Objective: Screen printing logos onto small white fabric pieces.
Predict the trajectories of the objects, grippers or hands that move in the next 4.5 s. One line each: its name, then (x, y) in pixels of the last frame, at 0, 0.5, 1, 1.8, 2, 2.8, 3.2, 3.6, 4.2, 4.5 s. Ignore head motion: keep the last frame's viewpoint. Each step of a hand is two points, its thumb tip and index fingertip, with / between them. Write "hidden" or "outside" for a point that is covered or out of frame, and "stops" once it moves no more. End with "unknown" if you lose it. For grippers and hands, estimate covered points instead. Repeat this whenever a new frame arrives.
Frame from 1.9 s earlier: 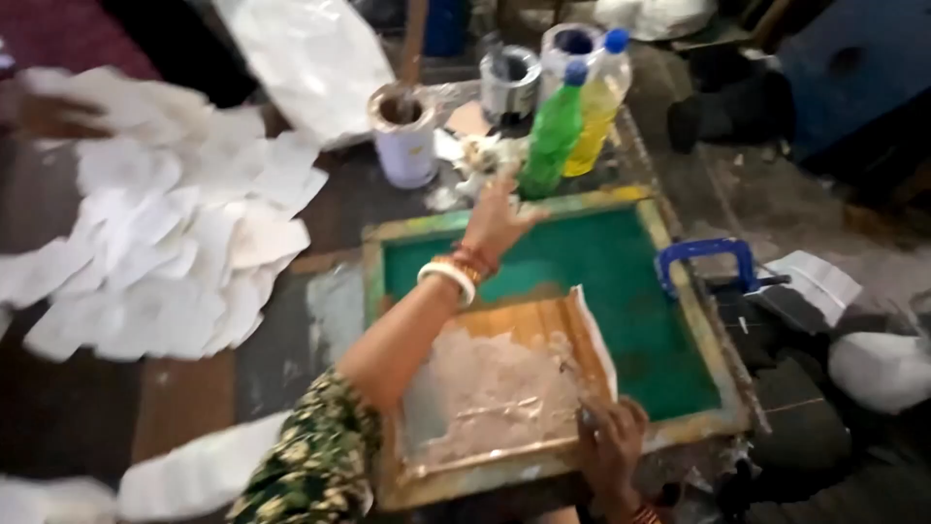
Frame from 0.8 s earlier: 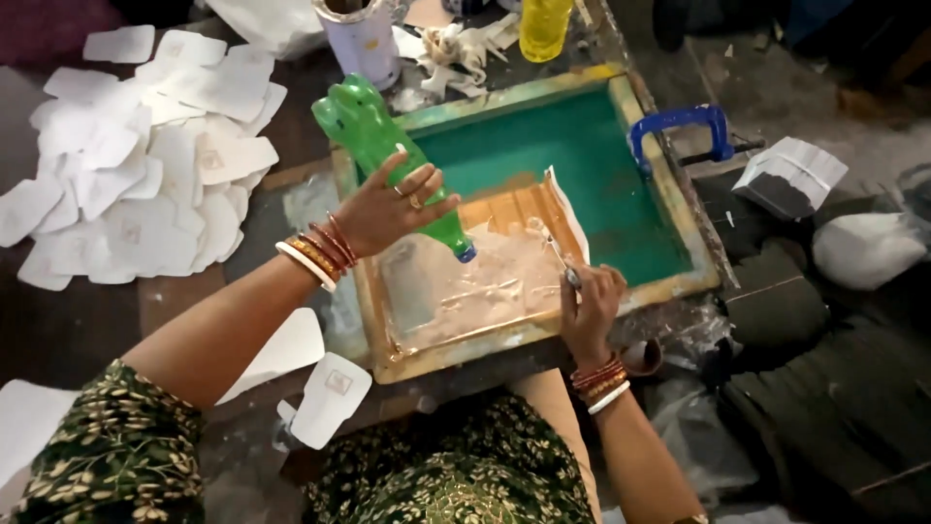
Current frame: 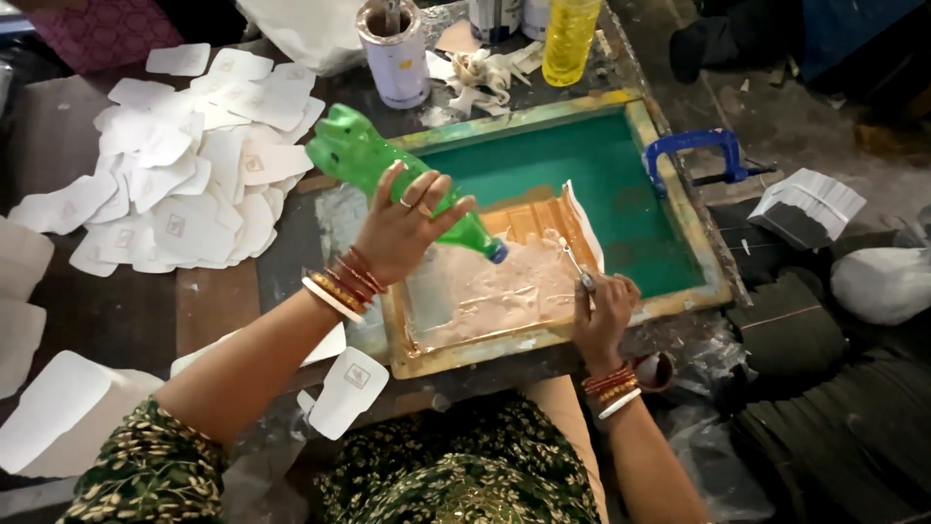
green plastic bottle with blue cap: (403, 180) (481, 129) outside (558, 28) stops
small squeegee: (579, 271) (591, 279) (592, 280) (592, 283) (554, 275) (471, 244) (460, 308) (520, 289) (485, 248) (558, 266)
wooden printing screen with green mesh: (541, 230) (541, 230) (541, 230) (541, 230) (541, 230) (530, 208) (519, 199) stops
left hand: (433, 219)/(469, 197) (481, 147)/(471, 91) (571, 17)/outside (426, 385)/(408, 386) (436, 389)/(430, 398) (439, 378)/(438, 383) (438, 370)/(433, 379) stops
right hand: (579, 281)/(586, 273) (587, 283)/(594, 280) (589, 289)/(598, 275) (587, 283)/(597, 285) (568, 288)/(571, 273) (479, 248)/(470, 239) (473, 314)/(465, 304) (552, 287)/(526, 298) (506, 250)/(490, 250) (576, 272)/(560, 271)

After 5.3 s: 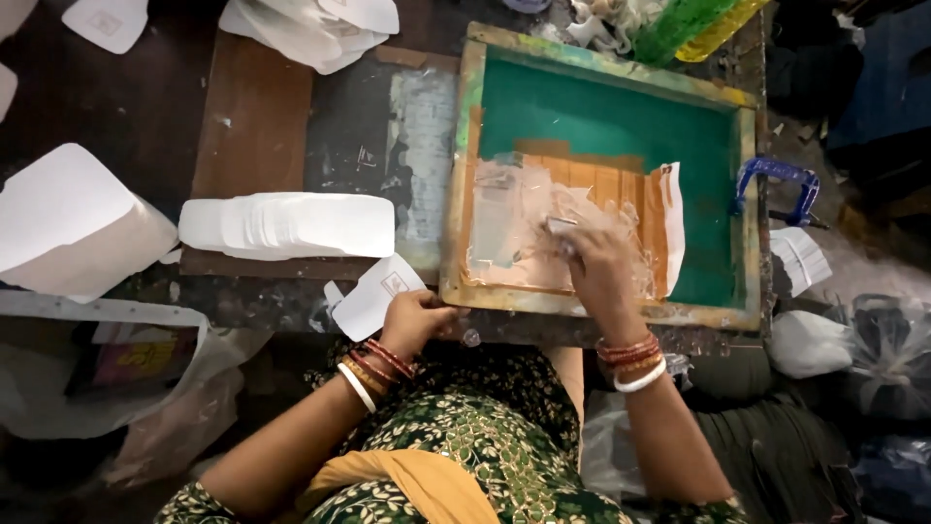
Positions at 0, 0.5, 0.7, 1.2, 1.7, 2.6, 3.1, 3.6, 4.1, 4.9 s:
small squeegee: (561, 229) (560, 218) (549, 267) (562, 232) (553, 234) (564, 227) (558, 231) (610, 278) (582, 235) (577, 240)
right hand: (573, 253)/(567, 230) (569, 225)/(563, 215) (563, 273)/(552, 275) (581, 243)/(563, 242) (574, 242)/(562, 236) (558, 228)/(559, 214) (578, 245)/(565, 228) (626, 280)/(609, 284) (600, 233)/(582, 236) (579, 241)/(586, 226)

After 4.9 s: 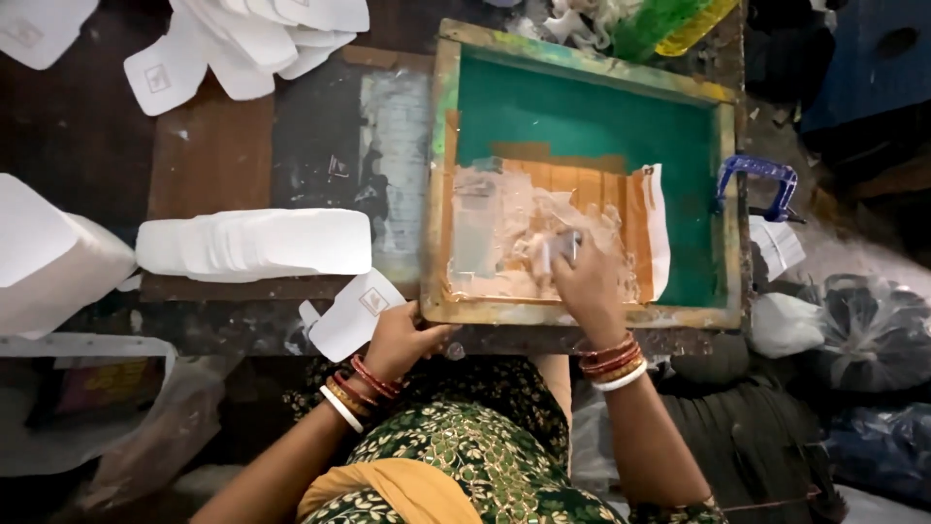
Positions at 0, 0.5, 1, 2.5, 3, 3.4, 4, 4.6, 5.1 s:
small squeegee: (560, 249) (556, 284) (552, 283) (535, 286) (509, 261) (580, 278) (600, 278) (537, 252) (533, 223)
wooden printing screen with green mesh: (585, 176) (582, 182) (580, 180) (585, 185) stops
right hand: (562, 250)/(569, 234) (555, 301)/(544, 279) (562, 296)/(549, 296) (550, 300)/(536, 283) (531, 263)/(512, 255) (590, 279)/(574, 285) (611, 286)/(600, 272) (541, 253)/(533, 238) (542, 230)/(536, 221)

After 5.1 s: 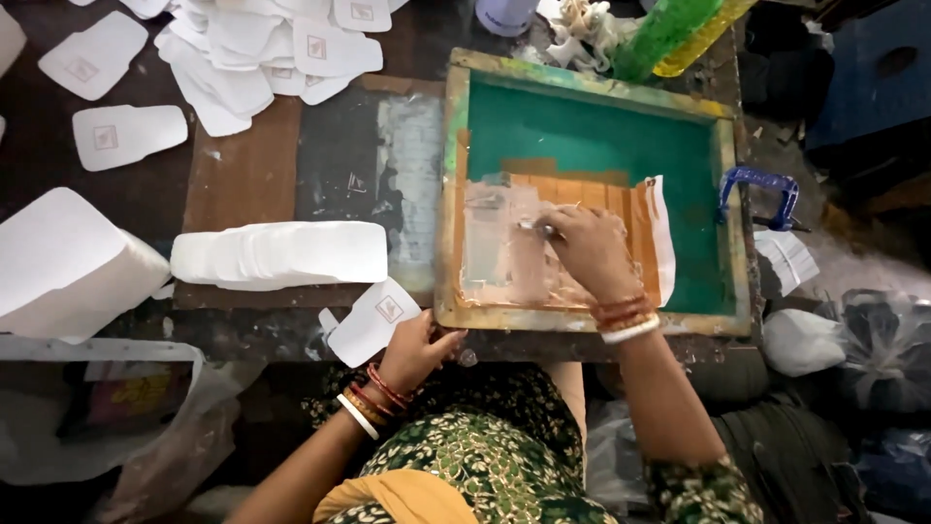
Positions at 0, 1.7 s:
small squeegee: (540, 229) (483, 224)
right hand: (549, 235)/(542, 227) (491, 242)/(482, 224)

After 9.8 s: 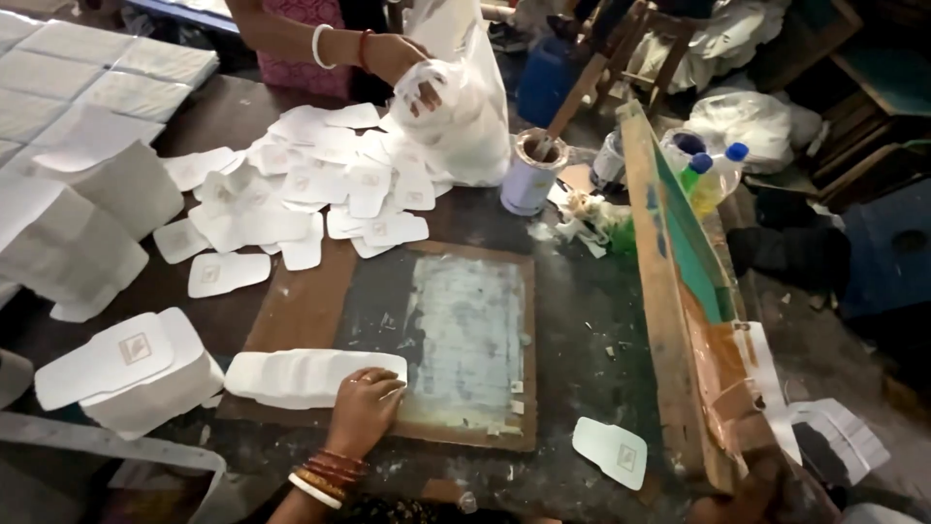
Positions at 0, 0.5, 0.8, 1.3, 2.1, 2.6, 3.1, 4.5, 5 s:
small squeegee: hidden hidden (788, 458) (778, 442) (535, 422) (492, 355) (508, 425) (817, 445) hidden
wooden printing screen with green mesh: hidden hidden (702, 320) (695, 315) (604, 356) (594, 356) (597, 343) (726, 304) hidden
small white fabric piece: (370, 373) (471, 377) (479, 374) (471, 388) (449, 379) stops
left hand: (404, 396)/(403, 387) (486, 416)/(500, 399) (492, 416)/(509, 392) (488, 428)/(500, 409) (460, 442)/(461, 439) (460, 477)/(430, 466) (468, 466)/(453, 455) (392, 359)/(388, 351) (404, 401)/(402, 387)

